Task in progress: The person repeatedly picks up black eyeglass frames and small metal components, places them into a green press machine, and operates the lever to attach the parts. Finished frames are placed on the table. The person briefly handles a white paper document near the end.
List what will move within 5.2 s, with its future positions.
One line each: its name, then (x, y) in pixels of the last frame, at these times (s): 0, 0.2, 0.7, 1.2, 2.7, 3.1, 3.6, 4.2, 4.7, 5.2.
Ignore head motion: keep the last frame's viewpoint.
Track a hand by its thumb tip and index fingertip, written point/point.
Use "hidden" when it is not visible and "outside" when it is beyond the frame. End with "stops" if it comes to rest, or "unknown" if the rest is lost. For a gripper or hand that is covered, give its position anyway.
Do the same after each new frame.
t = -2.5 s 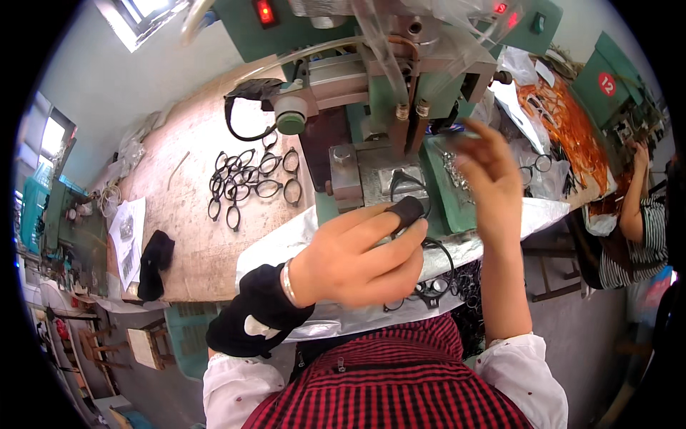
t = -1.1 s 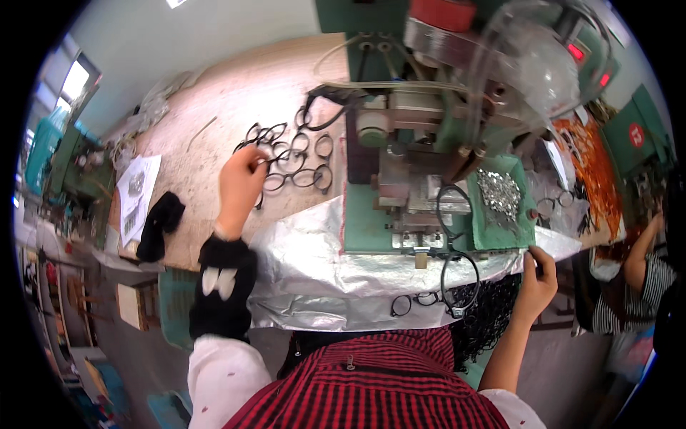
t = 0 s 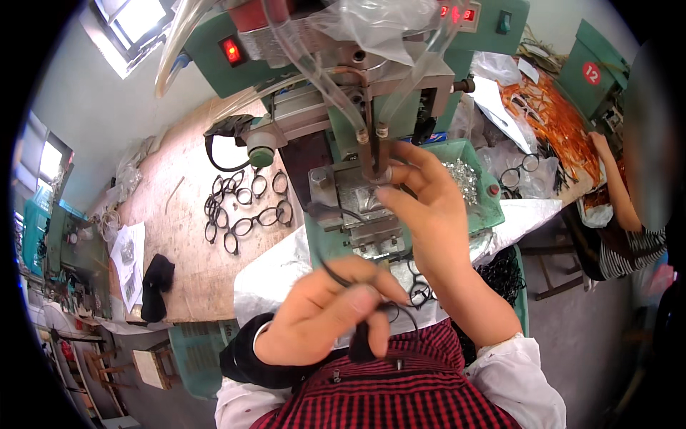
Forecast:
black round eyeglass frame: (367, 295) (233, 208) (395, 297) (401, 251) (247, 152) (397, 288) (417, 264) (398, 246) (403, 322) (458, 243)
left hand: (350, 286)/(384, 287) (249, 198)/(276, 176) (384, 258)/(415, 273) (392, 221)/(427, 241) (244, 156)/(245, 136) (395, 284)/(406, 293) (421, 260)/(426, 275) (393, 227)/(415, 252) (395, 331)/(390, 321) (251, 210)/(248, 207)
right hand: (384, 196)/(394, 147) (382, 187)/(396, 150) (409, 206)/(412, 154) (472, 212)/(477, 205) (380, 186)/(395, 147) (412, 220)/(415, 177) (432, 204)/(431, 191) (469, 184)/(469, 174) (409, 336)/(387, 302) (463, 240)/(461, 232)

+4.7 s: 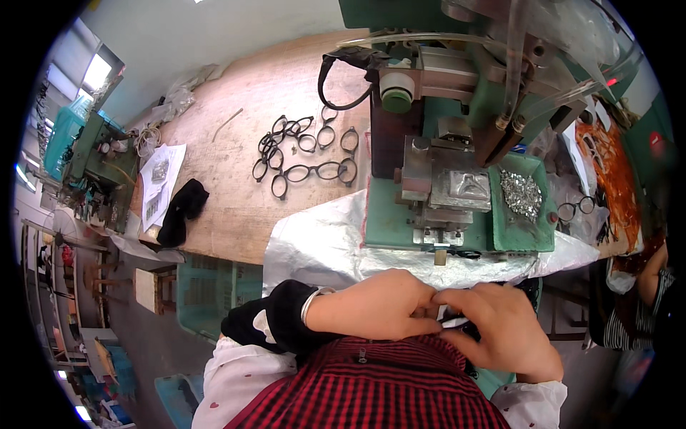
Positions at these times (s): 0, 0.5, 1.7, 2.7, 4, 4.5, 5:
black round eyeglass frame: (448, 320) (512, 257) (526, 248) (493, 222) hidden hidden hidden
black round eyeglass frame: (313, 172) (309, 165) (480, 243) stops
black round eyeglass frame: (277, 172) (277, 172) (277, 172) (332, 168) (396, 273) (452, 266) (457, 263)
left hand: (437, 327)/(432, 315) (312, 161)/(310, 157) (300, 193)/(298, 185) (325, 152)/(325, 150) (397, 253)/(435, 226) (456, 256)/(492, 241) (462, 248)/(498, 238)
right hand: (448, 336)/(442, 296) (519, 255)/(518, 246) (543, 238)/(536, 228) (513, 213)/(497, 223) (640, 88)/(625, 71) unknown

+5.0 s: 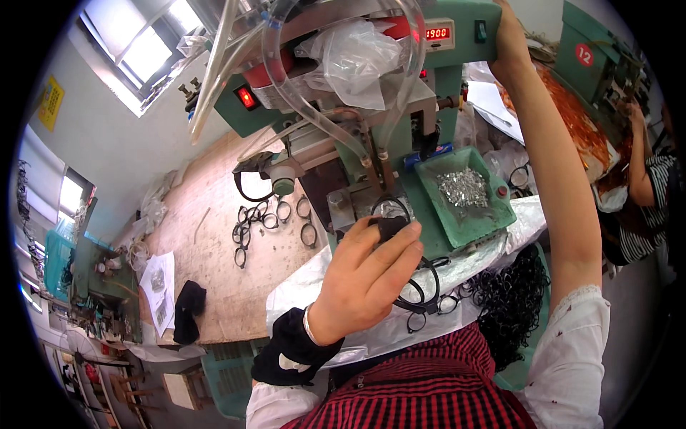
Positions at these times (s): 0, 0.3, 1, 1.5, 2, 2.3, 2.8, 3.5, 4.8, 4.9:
black round eyeglass frame: hidden hidden (517, 72) (531, 152) (514, 151) stops
black round eyeglass frame: (394, 277) (394, 277) (373, 312) (318, 307) (410, 259) (417, 253) (423, 252) (423, 252) hidden hidden
black round eyeglass frame: (305, 221) (305, 221) (305, 221) (305, 221) (305, 221) (305, 221) (305, 221) (304, 230) (409, 249) (415, 248)
left hand: (398, 263)/(417, 244) (392, 262)/(415, 242) (380, 322)/(384, 315) (318, 291)/(332, 288) (401, 274)/(425, 260) (403, 265)/(431, 248) (324, 284)/(319, 267) (305, 227)/(300, 227) (398, 272)/(401, 276) (402, 269)/(406, 271)
right hand: outside outside (528, 77)/(509, 53) (548, 143)/(544, 143) (470, 210)/(476, 201) (474, 178)/(476, 172) (485, 197)/(483, 191) (503, 227)/(503, 221) (464, 180)/(471, 148) (493, 178)/(499, 159)

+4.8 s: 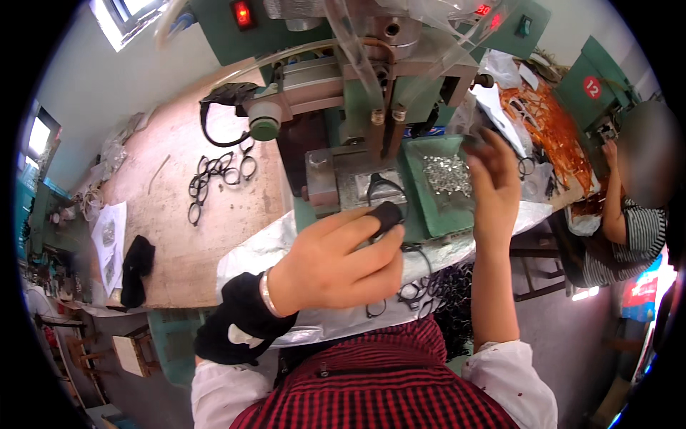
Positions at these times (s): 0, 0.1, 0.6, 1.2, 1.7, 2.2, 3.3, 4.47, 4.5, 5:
black round eyeglass frame: (204, 176) (204, 176) (204, 176) (205, 169) (219, 198) (256, 124) (396, 239) (396, 239) (396, 239) hidden
black round eyeglass frame: (220, 163) (220, 163) (220, 163) (220, 163) (220, 163) (220, 163) (220, 163) (257, 203) (253, 199) (379, 290)
left hand: (379, 256)/(384, 262) (383, 254)/(391, 257) (341, 299)/(339, 282) (201, 162)/(193, 168) (208, 194)/(210, 195) (230, 136)/(222, 121) (280, 280)/(270, 274) (253, 204)/(268, 203) (247, 202)/(263, 199) (380, 248)/(398, 249)
right hand: (460, 168)/(474, 137) (487, 174)/(496, 156) (455, 195)/(459, 194) (461, 197)/(462, 189) (406, 173)/(412, 149) (380, 177)/(399, 135) (459, 200)/(462, 198) (392, 179)/(407, 147) (392, 176)/(408, 145) (404, 193)/(413, 141)

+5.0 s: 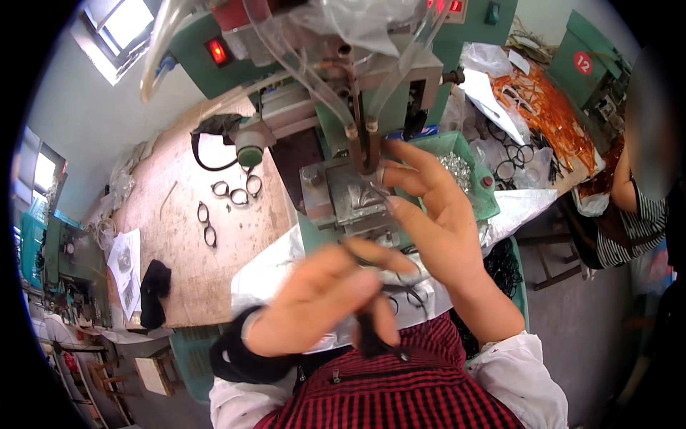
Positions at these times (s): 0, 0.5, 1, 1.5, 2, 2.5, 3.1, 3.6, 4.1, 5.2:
black round eyeglass frame: (381, 295) (392, 241) (391, 243) (391, 243) (391, 243) hidden hidden hidden hidden hidden
black round eyeglass frame: (207, 224) (207, 224) (207, 224) (219, 231) (262, 218) (243, 177) (386, 242) (398, 243) (398, 243) hidden
black round eyeglass frame: (230, 193) (230, 193) (230, 193) (230, 193) (230, 193) (230, 193) (230, 193) (230, 193) (220, 199) (257, 164)
left hand: (362, 256)/(388, 254) (374, 228)/(404, 240) (173, 219)/(170, 214) (221, 225)/(215, 227) (252, 213)/(252, 210) (245, 194)/(228, 177) (385, 262)/(384, 257) (204, 198)/(198, 187) (222, 205)/(221, 201) (241, 184)/(226, 169)
right hand: (392, 200)/(396, 147) (466, 197)/(466, 190) (459, 191)/(462, 186) (510, 229)/(511, 222) (385, 175)/(392, 145) (376, 190)/(385, 145) (456, 198)/(458, 192) (463, 182)/(461, 178) (489, 217)/(490, 209) (372, 180)/(381, 146)

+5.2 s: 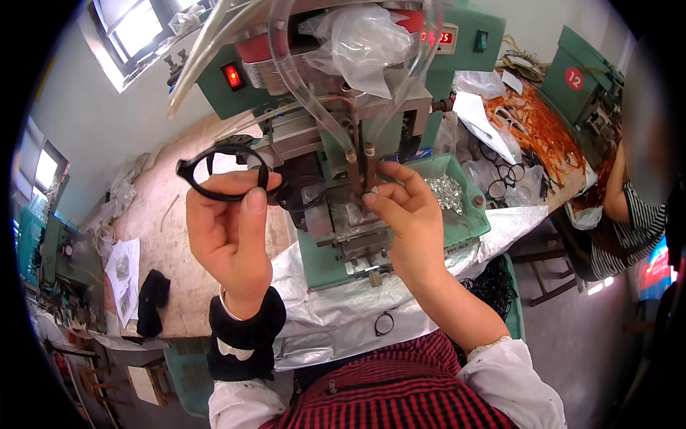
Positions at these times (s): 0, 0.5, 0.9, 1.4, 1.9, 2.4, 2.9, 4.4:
black round eyeglass frame: (270, 180) (381, 258) (383, 260) (385, 262) (385, 262) (385, 262) (385, 262) hidden
black round eyeglass frame: (253, 193) (253, 193) (254, 199) (256, 205) (257, 211) (241, 236) (234, 198) (383, 260)
left hand: (256, 197)/(243, 182) (369, 280)/(375, 276) (377, 275)/(383, 271) (212, 210)/(210, 198) (259, 226)/(253, 221) (227, 228)/(234, 231) (204, 179)/(242, 196) (379, 271)/(382, 270)
right hand: (371, 200)/(380, 168) (420, 206)/(424, 162) (441, 212)/(450, 202) (444, 194)/(445, 191) (476, 230)/(479, 224) (396, 195)/(396, 184) (372, 199)/(370, 189) (459, 205)/(464, 187)

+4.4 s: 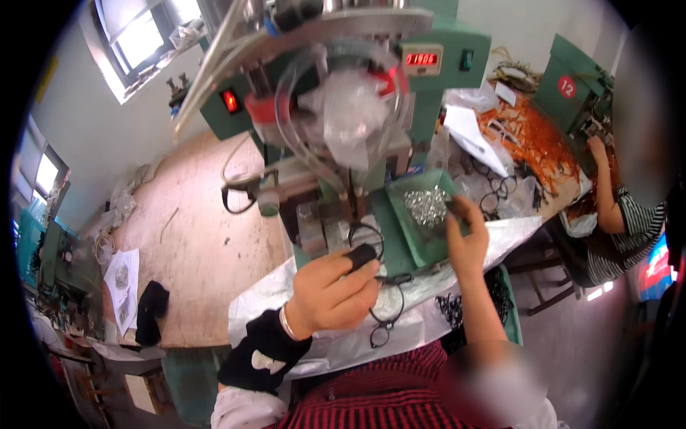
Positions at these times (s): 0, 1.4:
black round eyeglass frame: (376, 272) (422, 275)
left hand: (372, 283)/(374, 282) outside
right hand: (451, 219)/(455, 200) (439, 220)/(439, 214)

